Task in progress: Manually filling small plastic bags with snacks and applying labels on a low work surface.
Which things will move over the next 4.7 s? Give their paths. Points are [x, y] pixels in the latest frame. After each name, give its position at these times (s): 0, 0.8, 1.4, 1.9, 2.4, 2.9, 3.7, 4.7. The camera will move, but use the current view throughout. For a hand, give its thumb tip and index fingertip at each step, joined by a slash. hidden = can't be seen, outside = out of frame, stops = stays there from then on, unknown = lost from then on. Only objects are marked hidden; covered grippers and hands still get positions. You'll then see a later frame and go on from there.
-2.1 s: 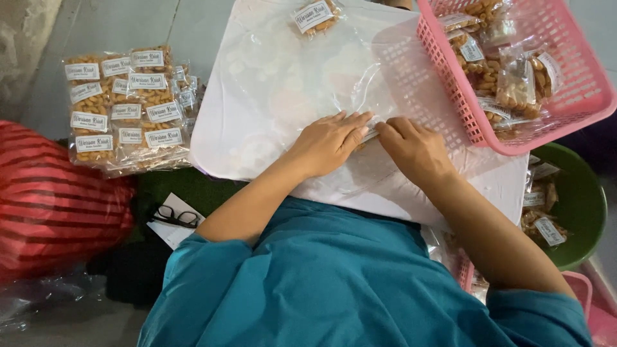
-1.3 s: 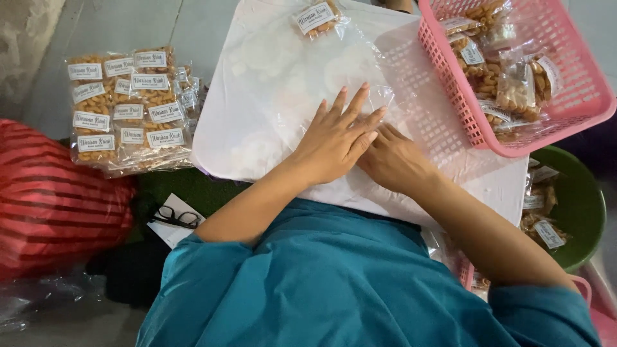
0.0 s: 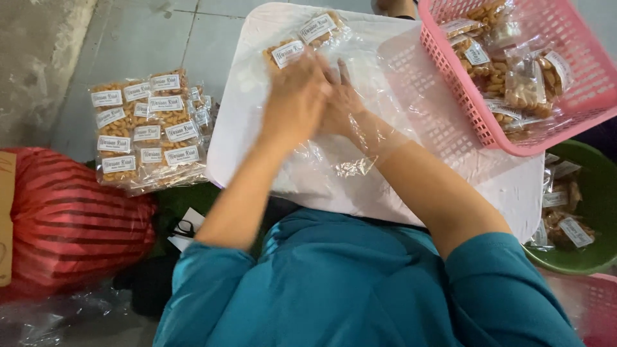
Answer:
small labeled snack packet: [555, 73] [555, 73] [555, 73] [586, 53] [409, 113] [397, 114] [412, 111] [389, 124]
left hand: [327, 92]/[325, 62] [308, 86]/[296, 57] [314, 92]/[301, 59] [365, 127]/[360, 96] [388, 128]/[396, 109] [383, 131]/[381, 111] [393, 135]/[390, 105] [394, 135]/[387, 121]
right hand: [299, 97]/[297, 67] [329, 129]/[326, 93] [564, 111]/[560, 95] [589, 75]/[587, 57] [430, 108]/[421, 111] [422, 112]/[415, 114] [406, 121]/[432, 95] [438, 110]/[419, 112]

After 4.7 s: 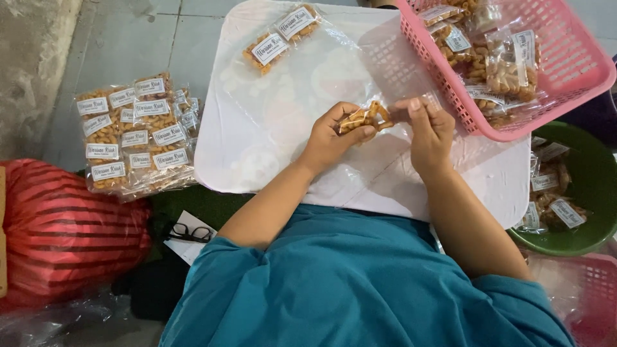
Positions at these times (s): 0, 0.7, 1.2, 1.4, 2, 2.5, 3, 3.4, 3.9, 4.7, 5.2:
small labeled snack packet: [366, 119] [371, 124] [372, 123] [373, 126] [370, 118] [372, 117] [371, 116] [370, 117] [374, 107] [370, 111] [364, 136]
left hand: [372, 129]/[365, 115] [371, 137]/[360, 129] [375, 137]/[366, 123] [376, 140]/[369, 117] [370, 126]/[360, 115] [362, 116]/[360, 110] [359, 114]/[359, 111] [356, 113]/[359, 116] [368, 125]/[360, 102] [361, 119]/[356, 104] [365, 123]/[363, 120]
right hand: [414, 101]/[397, 104] [413, 101]/[408, 96] [413, 101]/[408, 96] [412, 102]/[407, 98] [377, 122]/[392, 89] [366, 134]/[382, 97] [366, 133]/[381, 105] [364, 132]/[380, 107] [370, 124]/[388, 103] [363, 138]/[381, 102] [379, 122]/[378, 112]

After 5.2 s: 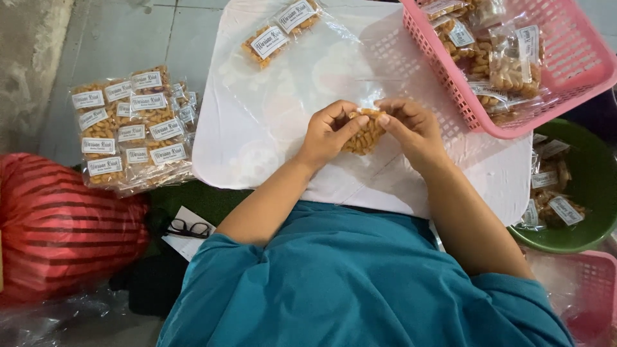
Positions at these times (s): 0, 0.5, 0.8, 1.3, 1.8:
left hand: [366, 119]/[364, 116] [365, 119]/[365, 116] [361, 116]/[365, 112] [354, 113]/[358, 103] [369, 126]/[360, 96]

